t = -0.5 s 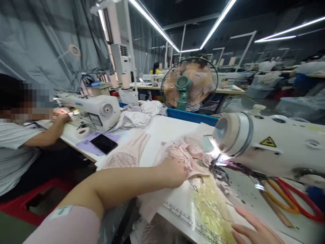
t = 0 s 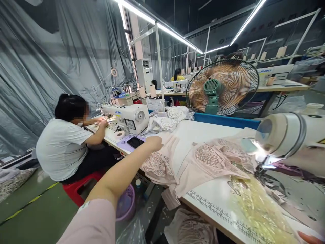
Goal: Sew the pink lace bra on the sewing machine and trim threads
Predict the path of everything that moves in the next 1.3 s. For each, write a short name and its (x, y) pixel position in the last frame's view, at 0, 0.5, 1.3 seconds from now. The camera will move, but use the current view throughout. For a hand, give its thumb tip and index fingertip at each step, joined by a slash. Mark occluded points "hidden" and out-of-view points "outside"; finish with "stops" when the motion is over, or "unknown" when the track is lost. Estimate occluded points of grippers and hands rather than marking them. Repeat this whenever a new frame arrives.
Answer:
pink lace bra: (158, 165) (161, 169) outside
left hand: (164, 146)/(161, 144) (157, 156)/(154, 154) (207, 208)/(222, 218)

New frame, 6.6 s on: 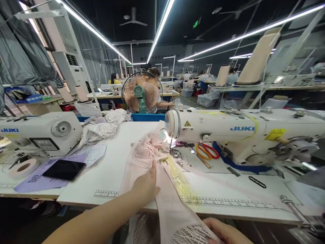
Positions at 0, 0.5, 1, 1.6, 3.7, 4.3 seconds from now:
pink lace bra: (180, 224) (181, 233) (173, 234) (164, 226) (155, 224) (158, 219)
small flat metal blade: (234, 171) hidden hidden (156, 180) hidden (149, 175)
left hand: (156, 186)/(154, 162) (170, 211)/(166, 194) (174, 214)/(166, 186) (163, 209)/(159, 185) (161, 214)/(153, 183) (155, 218)/(157, 187)

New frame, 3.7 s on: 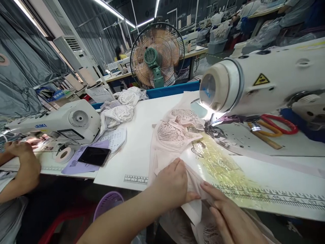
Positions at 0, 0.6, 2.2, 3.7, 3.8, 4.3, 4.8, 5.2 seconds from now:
pink lace bra: (196, 213) (201, 211) (198, 212) (208, 211) stops
small flat metal blade: hidden (182, 163) (216, 200) (197, 168) (196, 167) (191, 166) (191, 166) (205, 173)
left hand: (203, 203)/(185, 168) (197, 209)/(193, 174) (190, 193)/(182, 162) (200, 209)/(189, 170) (201, 209)/(189, 170) (203, 217)/(201, 176) stops
right hand: (212, 209)/(206, 207) (187, 164)/(190, 171) (220, 206)/(212, 197) (203, 172)/(200, 174) (201, 172)/(199, 174) (201, 175)/(198, 177) (202, 176)/(199, 179) (219, 185)/(212, 187)

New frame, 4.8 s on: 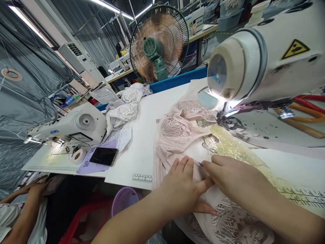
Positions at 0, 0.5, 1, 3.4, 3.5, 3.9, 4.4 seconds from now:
pink lace bra: (226, 216) (226, 215) (225, 212) (234, 222) (235, 223) (241, 230) (245, 235)
small flat metal blade: (201, 164) (218, 172) (236, 183) (245, 194) (257, 198) (251, 191) (243, 190)
left hand: (218, 219)/(215, 175) (219, 220)/(215, 176) (219, 219)/(214, 176) (223, 201)/(225, 184) (222, 200)/(225, 183) (229, 205)/(234, 188) (233, 210)/(238, 190)
right hand: (216, 174)/(213, 177) (237, 185)/(228, 186) (258, 193)/(250, 201) (268, 205)/(253, 208) (279, 212)/(263, 212) (265, 203)/(249, 193) (263, 202)/(253, 206)

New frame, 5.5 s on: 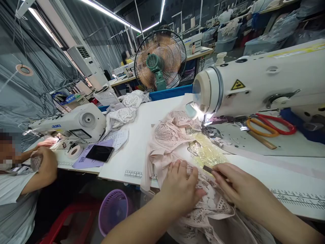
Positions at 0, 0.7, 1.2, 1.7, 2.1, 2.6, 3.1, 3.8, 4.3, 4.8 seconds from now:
pink lace bra: (206, 200) (201, 202) (202, 203) (205, 203) (209, 207) (210, 207) (215, 208) (211, 208) (212, 211) (213, 211)
small flat metal blade: (209, 170) (195, 167) (201, 170) (222, 182) (211, 176) (219, 186) (239, 174) (207, 176) (223, 189) (231, 199)
left hand: (204, 191)/(194, 167) (211, 207)/(201, 172) (210, 206)/(202, 172) (210, 204)/(202, 174) (214, 207)/(212, 180) (215, 209)/(214, 182) (211, 207)/(211, 182) (216, 215)/(219, 190) (215, 214)/(220, 190) (214, 213)/(220, 190)
right hand: (213, 171)/(216, 180) (205, 173)/(200, 173) (205, 171)/(201, 170) (229, 187)/(226, 188) (217, 179)/(213, 178) (230, 192)/(224, 194) (256, 178)/(246, 177) (221, 183)/(214, 183) (239, 197)/(232, 202) (248, 211)/(243, 217)

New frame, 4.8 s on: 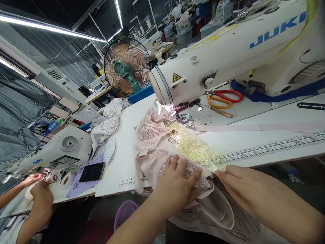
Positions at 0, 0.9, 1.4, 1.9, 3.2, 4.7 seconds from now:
pink lace bra: (199, 191) (201, 191) (199, 186) (193, 187) (188, 191) (190, 183)
small flat metal blade: (214, 174) (207, 169) (231, 141) (255, 114) stops
left hand: (200, 192)/(200, 170) (200, 192)/(201, 169) (200, 192)/(200, 170) (209, 203)/(206, 177) (182, 181)/(182, 177) (189, 179)/(180, 163)
right hand: (222, 180)/(222, 187) (218, 174)/(214, 179) unknown

